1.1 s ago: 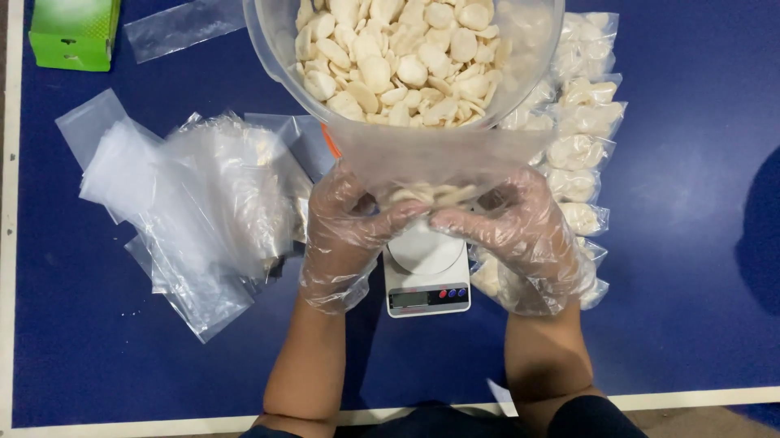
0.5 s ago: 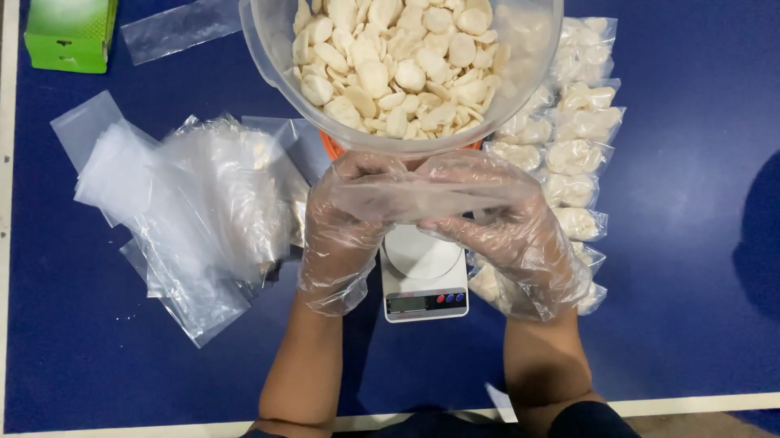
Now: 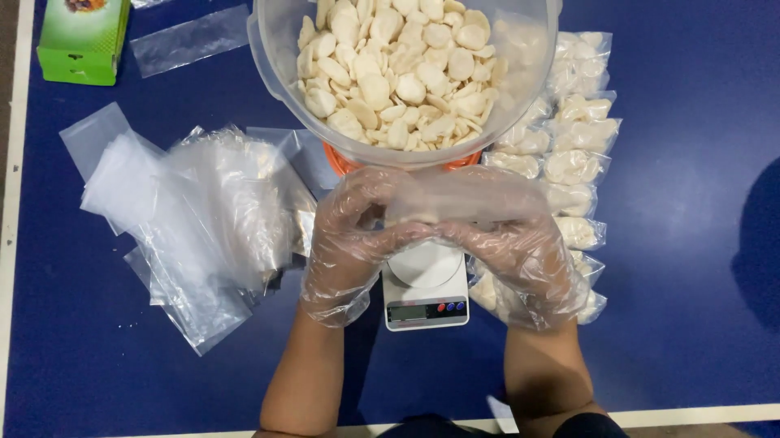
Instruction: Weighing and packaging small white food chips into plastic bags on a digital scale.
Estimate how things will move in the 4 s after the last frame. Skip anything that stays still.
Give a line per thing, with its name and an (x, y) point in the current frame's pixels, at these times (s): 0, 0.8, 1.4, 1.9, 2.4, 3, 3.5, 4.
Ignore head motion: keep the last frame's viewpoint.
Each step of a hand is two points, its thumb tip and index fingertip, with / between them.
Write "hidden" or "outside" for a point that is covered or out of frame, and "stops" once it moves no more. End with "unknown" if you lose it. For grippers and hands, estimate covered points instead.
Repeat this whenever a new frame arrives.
clear plastic bag of white chips: (436, 207) (429, 189) (428, 197) (434, 197) (421, 181) (414, 179) (413, 181) (424, 194)
left hand: (431, 230)/(410, 196) (412, 208)/(401, 188) (402, 194)/(396, 189) (430, 219)/(415, 186) (409, 200)/(390, 178) (416, 206)/(399, 184) (410, 219)/(396, 184) (419, 206)/(408, 188)
right hand: (413, 226)/(426, 168) (446, 190)/(448, 169) (416, 222)/(438, 165) (468, 225)/(475, 201) (409, 230)/(418, 202) (425, 231)/(438, 182) (410, 221)/(426, 189) (444, 202)/(447, 180)

